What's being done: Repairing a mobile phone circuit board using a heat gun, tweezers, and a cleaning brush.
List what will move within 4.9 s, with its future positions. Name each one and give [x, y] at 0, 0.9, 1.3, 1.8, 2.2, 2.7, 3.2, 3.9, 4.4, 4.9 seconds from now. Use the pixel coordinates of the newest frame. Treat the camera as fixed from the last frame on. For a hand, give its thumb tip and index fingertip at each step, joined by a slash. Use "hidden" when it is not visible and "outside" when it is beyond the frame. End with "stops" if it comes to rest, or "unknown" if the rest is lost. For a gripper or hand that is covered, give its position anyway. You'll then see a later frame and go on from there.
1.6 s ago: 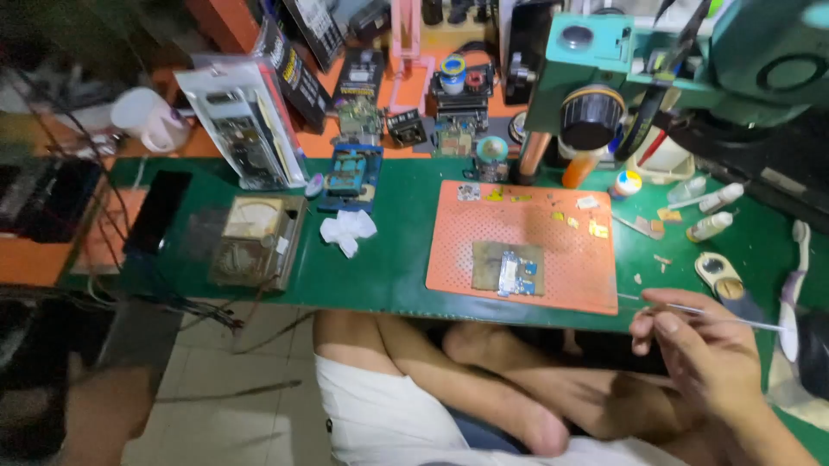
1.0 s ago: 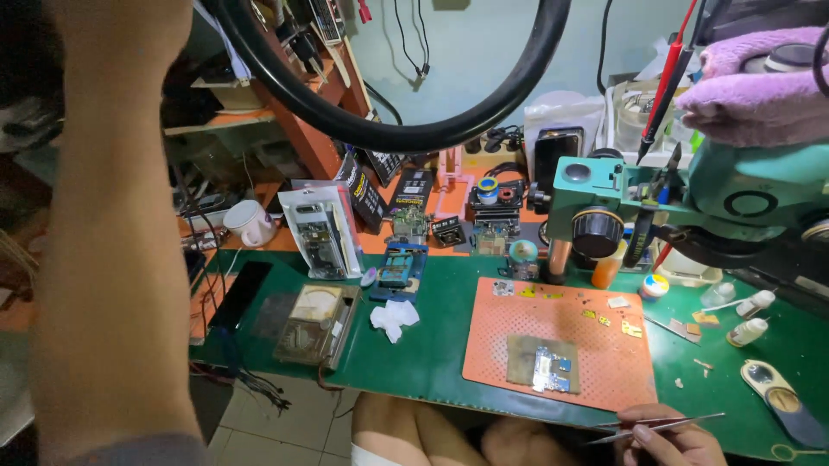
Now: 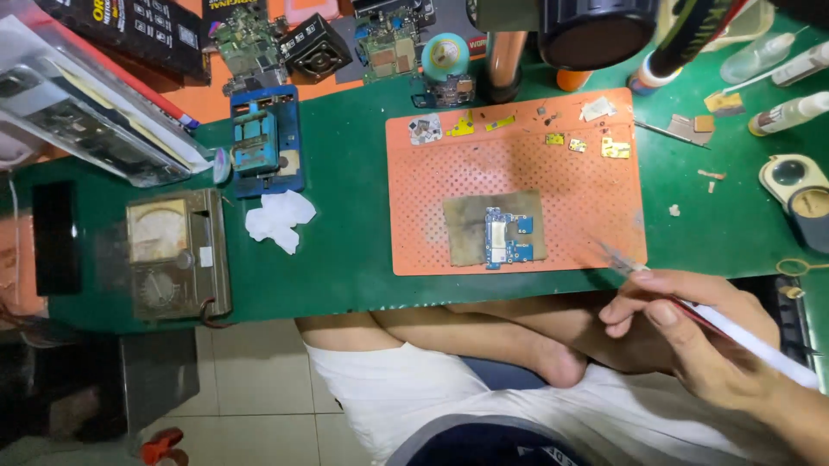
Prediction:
metal tweezers: [686, 308] [552, 230] [606, 242] [601, 226] [605, 218] [608, 220] [606, 219] stops
teal heat gun with black hose: hidden [374, 179] [407, 183] [418, 191] [424, 182] [433, 195] [430, 193] [424, 195] [425, 202] [431, 203]
left hand: [94, 240]/[88, 240] [409, 143]/[441, 176] [437, 166]/[463, 174] [462, 163]/[470, 182] [462, 157]/[471, 177] [473, 165]/[481, 184] [474, 167]/[479, 180] [457, 170]/[479, 198] [459, 175]/[481, 204] [464, 179]/[484, 203]
right hand: [657, 309]/[628, 282] [521, 262]/[530, 234] [588, 250]/[583, 224] [569, 235]/[571, 212] [571, 225]/[577, 202] [565, 226]/[571, 204] [561, 227]/[566, 204] [554, 229]/[559, 202] stops

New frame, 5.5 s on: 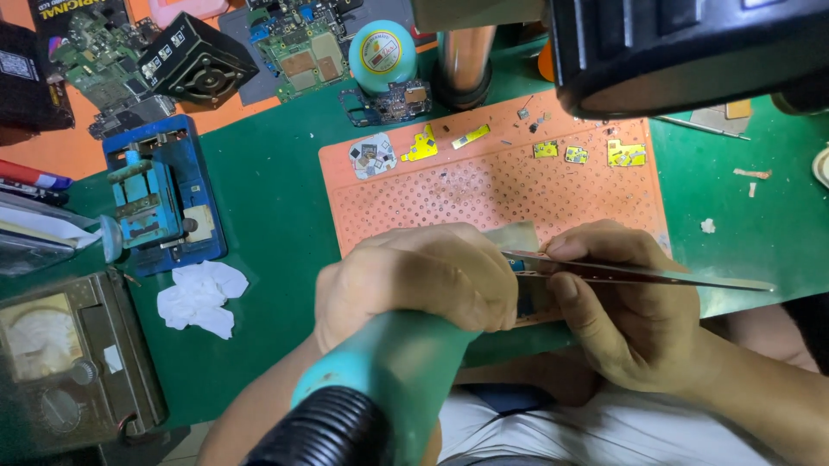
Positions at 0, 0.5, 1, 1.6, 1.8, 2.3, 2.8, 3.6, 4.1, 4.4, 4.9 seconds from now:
teal heat gun with black hose: [389, 369] [392, 369] [398, 373] [395, 374] [394, 370] [390, 366] [360, 370] [384, 361] [338, 385] [344, 383] [393, 364]
left hand: [440, 351]/[479, 322] [451, 357]/[483, 326] [452, 321]/[488, 330] [443, 345]/[490, 331] [438, 320]/[486, 330] [434, 342]/[481, 330] [418, 348]/[464, 338] [438, 398]/[478, 324] [408, 330]/[443, 345] [418, 324]/[448, 346] [433, 340]/[481, 330]

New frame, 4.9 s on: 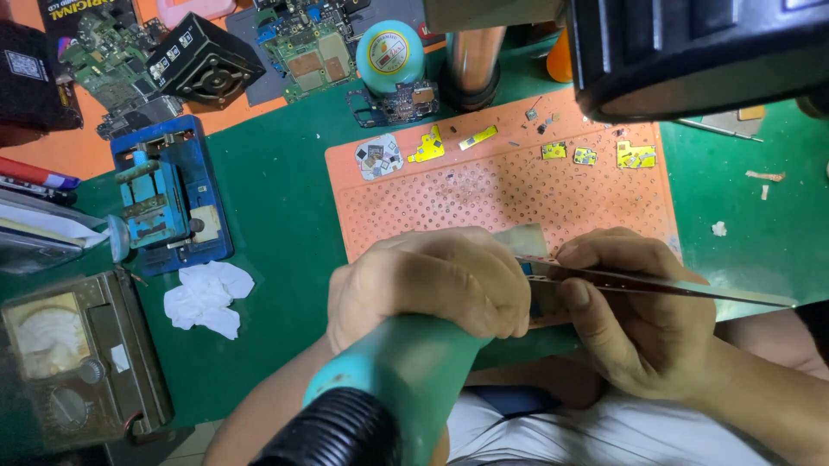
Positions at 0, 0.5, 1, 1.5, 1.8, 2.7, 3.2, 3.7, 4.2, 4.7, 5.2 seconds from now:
metal tweezers: [653, 283] [643, 283] [632, 284] [631, 284] [630, 284] [658, 282] [650, 283] [634, 284] stops
teal heat gun with black hose: [399, 370] [385, 371] [339, 389] [339, 388] [340, 387] [401, 368] [392, 363] [333, 385] stops
left hand: [440, 348]/[488, 336] [433, 423]/[485, 331] [414, 329]/[457, 348] [416, 328]/[458, 344] [408, 333]/[458, 345] [451, 327]/[488, 331] [435, 359]/[482, 326] [399, 333]/[446, 339] [410, 324]/[446, 340] stops
right hand: [581, 288]/[581, 252] [574, 289]/[575, 252] [566, 290]/[567, 254] [564, 290]/[565, 254] [564, 289]/[565, 253] [584, 288]/[586, 255] [578, 289]/[578, 251] [570, 290]/[570, 254] stops

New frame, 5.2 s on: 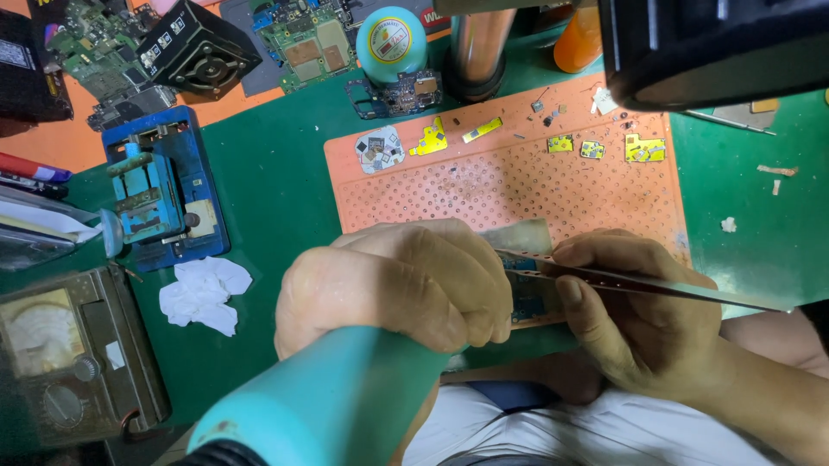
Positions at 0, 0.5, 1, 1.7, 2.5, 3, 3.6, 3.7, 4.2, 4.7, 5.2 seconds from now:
metal tweezers: [642, 282] [641, 282] [642, 282] [661, 275] [642, 271] [640, 272] [640, 272] [640, 272] [641, 272] [671, 302] [644, 293]
teal heat gun with black hose: [330, 395] [329, 394] [329, 393] [356, 383] [328, 385] [326, 386] [323, 386] [324, 386] [326, 384] [375, 380] [311, 392]
left hand: [414, 330]/[455, 347] [409, 327]/[456, 344] [415, 329]/[454, 346] [440, 316]/[472, 338] [437, 320]/[446, 345] [440, 318]/[448, 351] [395, 330]/[455, 345] [395, 327]/[455, 345] [428, 326]/[456, 351] [437, 376]/[480, 324] [411, 326]/[442, 358]
right hand: [573, 286]/[575, 250] [572, 286]/[573, 249] [569, 286]/[575, 253] [588, 278]/[593, 246] [571, 278]/[569, 245] [568, 278]/[569, 242] [569, 279]/[570, 243] [570, 279]/[570, 243] [570, 280]/[572, 244] [593, 299]/[603, 266] [571, 291]/[572, 261]

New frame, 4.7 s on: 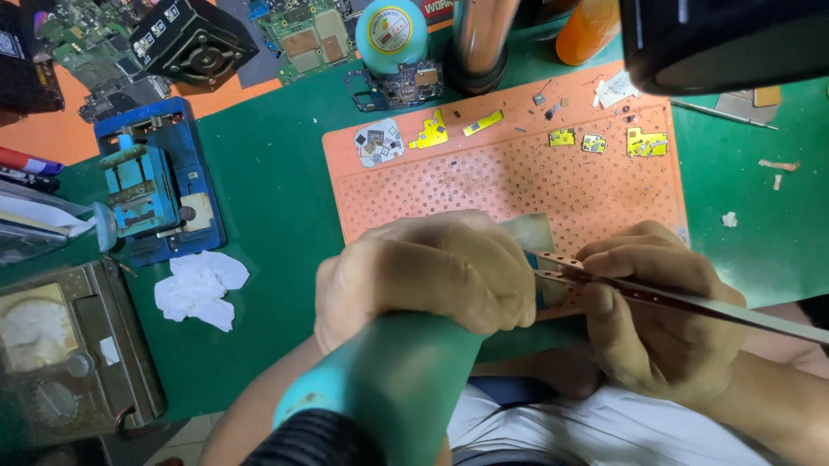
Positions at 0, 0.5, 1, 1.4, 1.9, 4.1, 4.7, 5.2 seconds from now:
metal tweezers: [676, 299] [649, 289] [646, 287] [646, 286] [656, 282] [819, 169] outside outside
teal heat gun with black hose: [386, 375] [319, 387] [312, 389] [318, 387] [321, 384] hidden hidden hidden
small black cooling fan: [196, 43] [196, 43] [196, 43] [196, 43] [196, 43] [196, 43] [163, 188] [454, 257]
left hand: [454, 371]/[491, 319] [424, 320]/[452, 353] [407, 335]/[452, 358] [405, 338]/[460, 361] [427, 310]/[456, 342] unknown
right hand: [597, 295]/[607, 262] [576, 288]/[576, 257] [571, 284]/[574, 254] [572, 285]/[577, 255] [591, 280]/[597, 251] [800, 254]/[799, 212] [721, 293]/[745, 278] [653, 399]/[671, 356]

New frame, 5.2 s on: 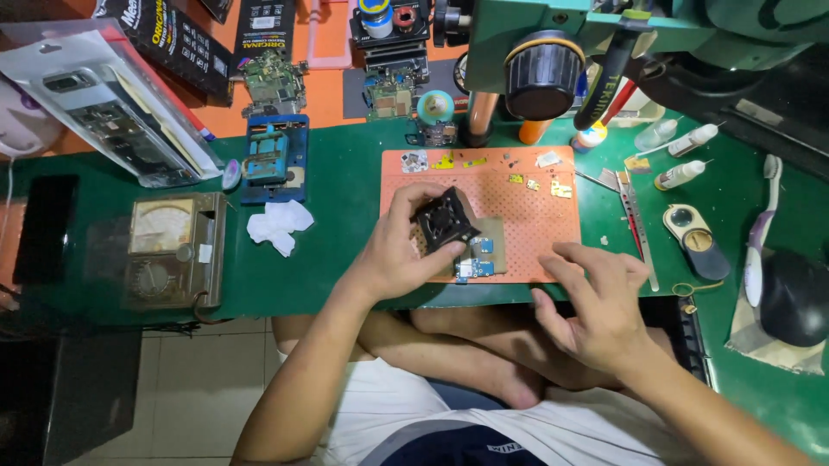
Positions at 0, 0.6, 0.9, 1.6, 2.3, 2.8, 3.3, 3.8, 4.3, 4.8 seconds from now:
small black cooling fan: [446, 220] [463, 242] stops
left hand: [459, 249]/[435, 192] [464, 273]/[457, 181] stops
right hand: [536, 290]/[544, 262] [472, 269]/[478, 215] [477, 270]/[480, 217] [480, 270]/[483, 219] [472, 269]/[476, 218] stops

